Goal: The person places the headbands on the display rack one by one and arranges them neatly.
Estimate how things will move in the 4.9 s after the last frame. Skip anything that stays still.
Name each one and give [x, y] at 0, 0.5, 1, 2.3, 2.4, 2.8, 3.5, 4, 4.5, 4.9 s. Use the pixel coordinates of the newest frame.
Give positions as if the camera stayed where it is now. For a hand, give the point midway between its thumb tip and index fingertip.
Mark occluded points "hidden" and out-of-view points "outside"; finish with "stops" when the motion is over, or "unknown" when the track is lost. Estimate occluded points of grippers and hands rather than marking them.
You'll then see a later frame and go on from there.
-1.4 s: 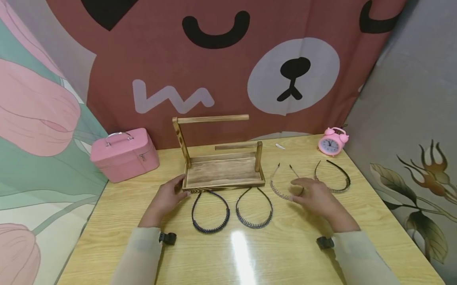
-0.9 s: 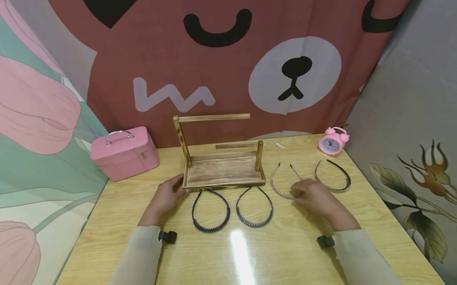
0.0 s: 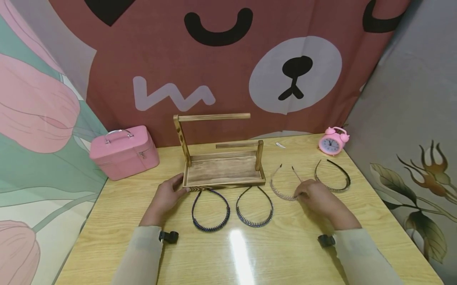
pink beaded headband: [285, 187] [290, 159] [274, 112] [192, 122] [189, 124] [184, 128] stops
right hand: [298, 197] [299, 170] [283, 118] [193, 121] [190, 123] [185, 125] [183, 126] [184, 126] [218, 149] [286, 170]

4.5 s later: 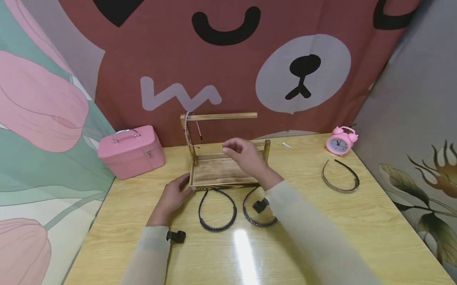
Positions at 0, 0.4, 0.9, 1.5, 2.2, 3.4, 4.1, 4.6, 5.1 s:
black headband with pale rhinestones: [341, 177] [341, 177] [341, 177] [340, 175] [336, 173] [250, 98] [210, 100] [202, 122] [199, 126]
right hand: [224, 148] [293, 170] [346, 183] [350, 190] [345, 183] [268, 95] [216, 94] [203, 117] [200, 123]

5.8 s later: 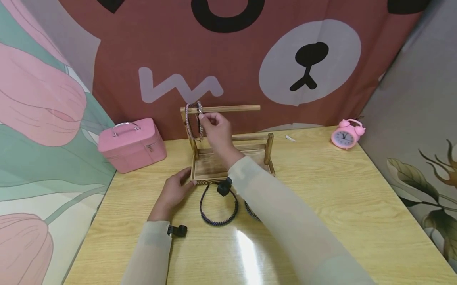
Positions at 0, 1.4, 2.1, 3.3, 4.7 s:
bright blue rhinestone headband: [251, 211] [251, 211] [273, 202] [252, 131] [215, 89]
right hand: [202, 116] [274, 215] [276, 220] [257, 135] [219, 83]

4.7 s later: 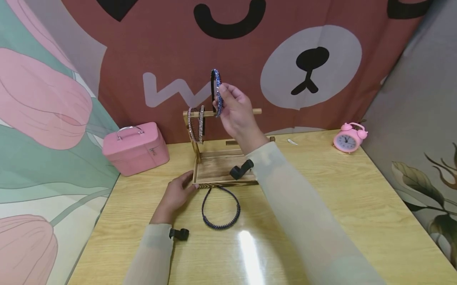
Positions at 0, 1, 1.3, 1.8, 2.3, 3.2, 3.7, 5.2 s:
bright blue rhinestone headband: [216, 93] [211, 123] stops
dark navy toothed headband: [221, 208] [221, 208] [221, 208] [221, 208] [221, 208] [221, 208] [223, 208] [239, 98]
right hand: [221, 87] [212, 118] [211, 118] [212, 119] [217, 119] [231, 219] [235, 222] [253, 95]

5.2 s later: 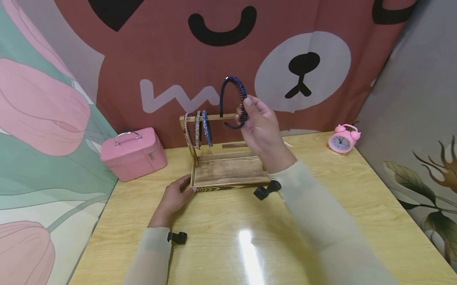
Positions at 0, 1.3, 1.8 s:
dark navy toothed headband: [233, 102] [218, 128] [216, 126]
right hand: [246, 99] [216, 120] [216, 121]

